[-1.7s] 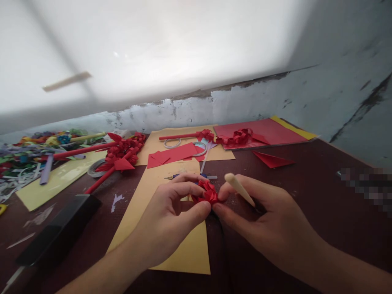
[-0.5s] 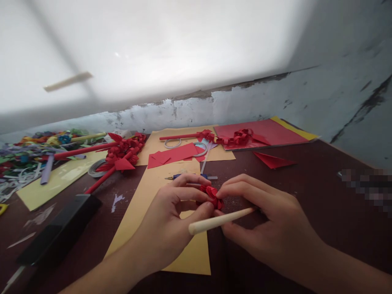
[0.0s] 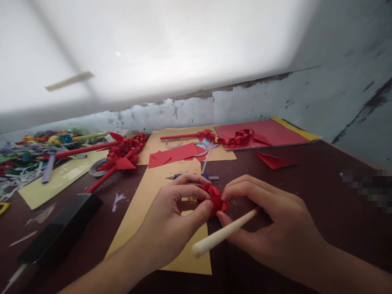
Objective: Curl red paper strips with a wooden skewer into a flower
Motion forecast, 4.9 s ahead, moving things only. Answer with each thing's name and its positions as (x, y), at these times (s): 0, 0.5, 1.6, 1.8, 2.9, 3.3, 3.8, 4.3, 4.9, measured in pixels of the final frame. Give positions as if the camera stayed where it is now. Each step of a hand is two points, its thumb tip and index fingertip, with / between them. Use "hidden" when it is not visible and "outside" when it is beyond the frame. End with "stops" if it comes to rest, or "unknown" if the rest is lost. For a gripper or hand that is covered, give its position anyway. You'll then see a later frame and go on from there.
red paper flower head: (215, 198) (214, 197) (215, 203) (215, 203) (206, 198) (204, 197) (198, 188) (204, 191) (202, 192)
wooden skewer: (228, 231) (244, 189) (253, 172) (256, 170) (236, 156) (226, 148) (211, 142) (223, 148) (240, 160)
left hand: (217, 201)/(223, 211) (215, 200)/(222, 206) (215, 203)/(223, 223) (215, 204)/(222, 223) (207, 192)/(210, 207) (203, 186)/(206, 199) (196, 181)/(202, 191) (205, 185)/(211, 195) (203, 194)/(206, 203)
right hand: (224, 210)/(225, 206) (230, 199)/(231, 201) (223, 174)/(222, 184) (221, 174)/(217, 179) (389, 144)/outside (348, 136)/(331, 155) (193, 195)/(197, 187) (201, 199)/(208, 196) (214, 171)/(214, 186)

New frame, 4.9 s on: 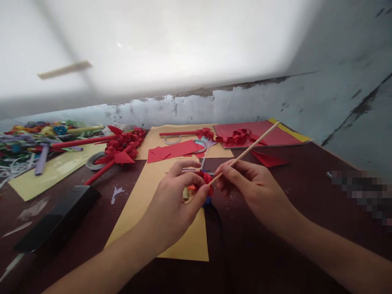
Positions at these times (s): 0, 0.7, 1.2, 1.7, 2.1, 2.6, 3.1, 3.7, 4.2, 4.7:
wooden skewer: (243, 154) (243, 154) (238, 157) (234, 161) (237, 158) (239, 157) (239, 158) (240, 157) (237, 159) (234, 159)
right hand: (219, 163)/(218, 177) (219, 166)/(215, 176) (217, 167)/(218, 168) (213, 166)/(221, 186) (215, 165)/(220, 182) (217, 163)/(224, 185) (217, 165)/(222, 183) (217, 164)/(225, 186) (215, 167)/(222, 187) (216, 166)/(221, 184)

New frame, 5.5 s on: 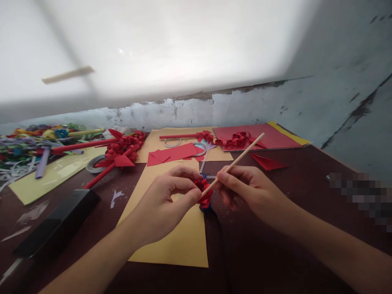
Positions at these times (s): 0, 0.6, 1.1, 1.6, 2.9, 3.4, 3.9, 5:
red paper flower head: (205, 192) (205, 192) (204, 188) (204, 190) (201, 184) (201, 184) (200, 184) (205, 182)
wooden skewer: (233, 165) (233, 164) (236, 165) (235, 164) (243, 166) (243, 166) (265, 161) (243, 189)
left hand: (203, 189)/(206, 207) (203, 188)/(207, 206) (201, 185)/(206, 202) (201, 189)/(207, 201) (204, 188)/(205, 195) (203, 189)/(204, 196) (200, 185)/(204, 191) (210, 190)/(213, 194)
right hand: (214, 172)/(216, 192) (215, 173)/(215, 191) (216, 171)/(218, 190) (213, 174)/(217, 193) (214, 173)/(224, 197) (215, 171)/(217, 193) (244, 159)/(245, 179) (212, 192)/(214, 187)

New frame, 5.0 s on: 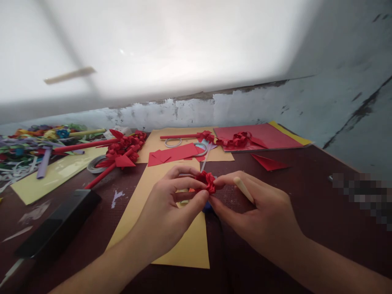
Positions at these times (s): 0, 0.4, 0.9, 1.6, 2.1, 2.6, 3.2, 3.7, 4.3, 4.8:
wooden skewer: (244, 190) (239, 192) (240, 198) (258, 202) (261, 193) (261, 193) (297, 196) (289, 174) (283, 170) (274, 171)
left hand: (211, 191)/(215, 195) (212, 191)/(216, 196) (212, 192)/(215, 197) (209, 194)/(218, 197) (209, 195)/(220, 199) (205, 199)/(217, 198) (206, 189)/(211, 189) (212, 197)/(215, 194) (210, 197)/(213, 195) (207, 196)/(212, 200)
right hand: (214, 192)/(216, 188) (215, 194)/(215, 188) (214, 196)/(212, 189) (220, 194)/(216, 186) (219, 193)/(217, 188) (219, 193)/(217, 188) (216, 192)/(216, 188) (215, 191)/(216, 192) (214, 192)/(214, 192) (212, 194)/(212, 198)

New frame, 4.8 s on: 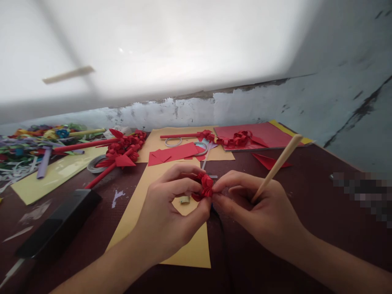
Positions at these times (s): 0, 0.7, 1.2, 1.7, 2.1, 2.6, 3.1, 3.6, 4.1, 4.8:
red paper flower head: (204, 186) (207, 183) (207, 184) (209, 185) (209, 186) (206, 189) (203, 196) stops
wooden skewer: (276, 169) (282, 184) (284, 208) (285, 202) (287, 203) (281, 193) (275, 199) (272, 190) (272, 185) (272, 185)
left hand: (208, 195)/(213, 199) (207, 192)/(220, 199) (208, 193)/(216, 201) (206, 191)/(218, 198) (206, 191)/(219, 193) (199, 182)/(201, 179) (203, 195)/(206, 184) (203, 196)/(208, 189) (208, 195)/(215, 190) (206, 187)/(215, 185)
right hand: (212, 193)/(212, 197) (211, 195)/(212, 186) (213, 195)/(214, 185) (216, 196)/(215, 185) (216, 197)/(214, 186) (217, 197)/(215, 189) (215, 203)/(210, 195) (216, 205)/(210, 195) (214, 202)/(211, 192) (214, 201)/(211, 191)

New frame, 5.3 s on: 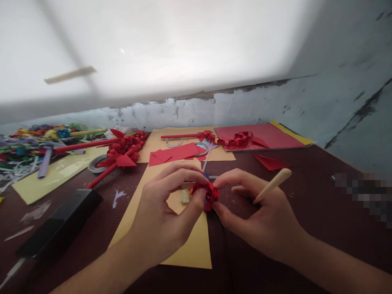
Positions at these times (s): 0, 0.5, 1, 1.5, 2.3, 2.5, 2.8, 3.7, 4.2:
wooden skewer: (272, 185) (266, 188) (255, 211) (247, 218) (259, 219) (261, 221) (272, 228) (272, 235) (277, 225)
left hand: (203, 188)/(211, 187) (202, 191)/(212, 190) (200, 194)/(211, 195) (201, 197)/(213, 196) (209, 194)/(219, 195) (212, 194)/(219, 197) (214, 196)/(220, 195) (214, 191)/(221, 195) (214, 199)/(221, 193)
right hand: (217, 200)/(215, 191) (218, 199)/(213, 191) (220, 202)/(212, 195) (222, 207)/(213, 196) (223, 207)/(214, 196) (224, 209)/(213, 196) (219, 206)/(214, 196) stops

